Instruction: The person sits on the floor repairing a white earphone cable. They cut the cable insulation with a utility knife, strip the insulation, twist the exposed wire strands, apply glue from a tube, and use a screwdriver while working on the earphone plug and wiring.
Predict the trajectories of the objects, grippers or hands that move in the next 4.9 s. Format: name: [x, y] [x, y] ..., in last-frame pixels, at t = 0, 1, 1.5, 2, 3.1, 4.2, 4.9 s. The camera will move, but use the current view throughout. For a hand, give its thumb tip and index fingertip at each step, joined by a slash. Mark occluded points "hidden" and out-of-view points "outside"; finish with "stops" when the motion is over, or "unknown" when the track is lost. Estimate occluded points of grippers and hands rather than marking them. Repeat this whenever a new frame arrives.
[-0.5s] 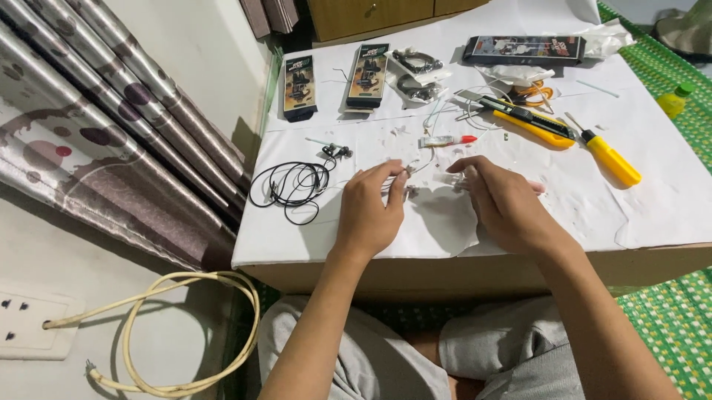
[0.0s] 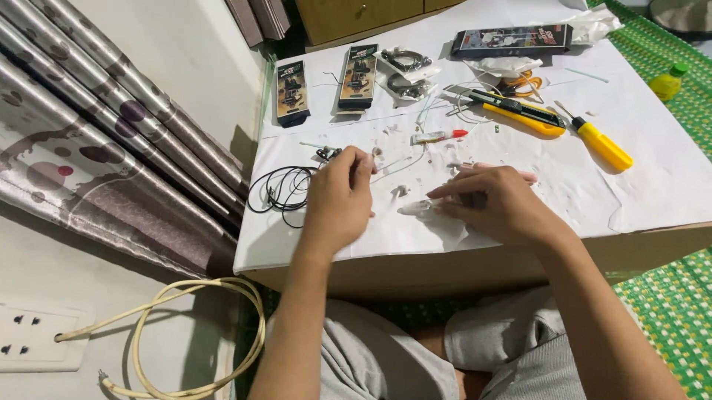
white earphone cable: [384, 171] [364, 180] [358, 182] [366, 184] [354, 184] stops
small white glue tube: [423, 207] [455, 179] [442, 185] [449, 195] [442, 197] [453, 196] [443, 201]
left hand: [368, 161]/[377, 178] [297, 57]/[301, 69] [412, 167]/[394, 187] [421, 180]/[389, 190] [414, 181]/[392, 193] [421, 187]/[418, 176] [421, 186]/[416, 174]
right hand: [445, 207]/[434, 195] [449, 179]/[450, 205] [442, 187]/[437, 197] [438, 201]/[427, 174] [434, 205]/[424, 180] [439, 201]/[436, 185] [436, 205]/[434, 185]

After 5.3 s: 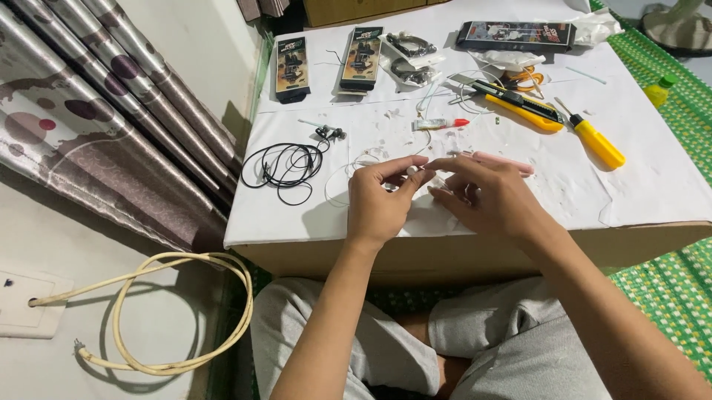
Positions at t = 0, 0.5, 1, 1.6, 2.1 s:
small white glue tube: [445, 187] [463, 156] [473, 161] [473, 153] [489, 150]
left hand: [427, 173]/[427, 161] [436, 173]/[434, 156] [443, 175]/[431, 165] [428, 166]/[429, 159] [425, 162]/[422, 157]
right hand: [439, 192]/[430, 162] [468, 157]/[450, 140] [476, 156]/[458, 151] [475, 155]/[464, 141] [497, 144]/[483, 136]

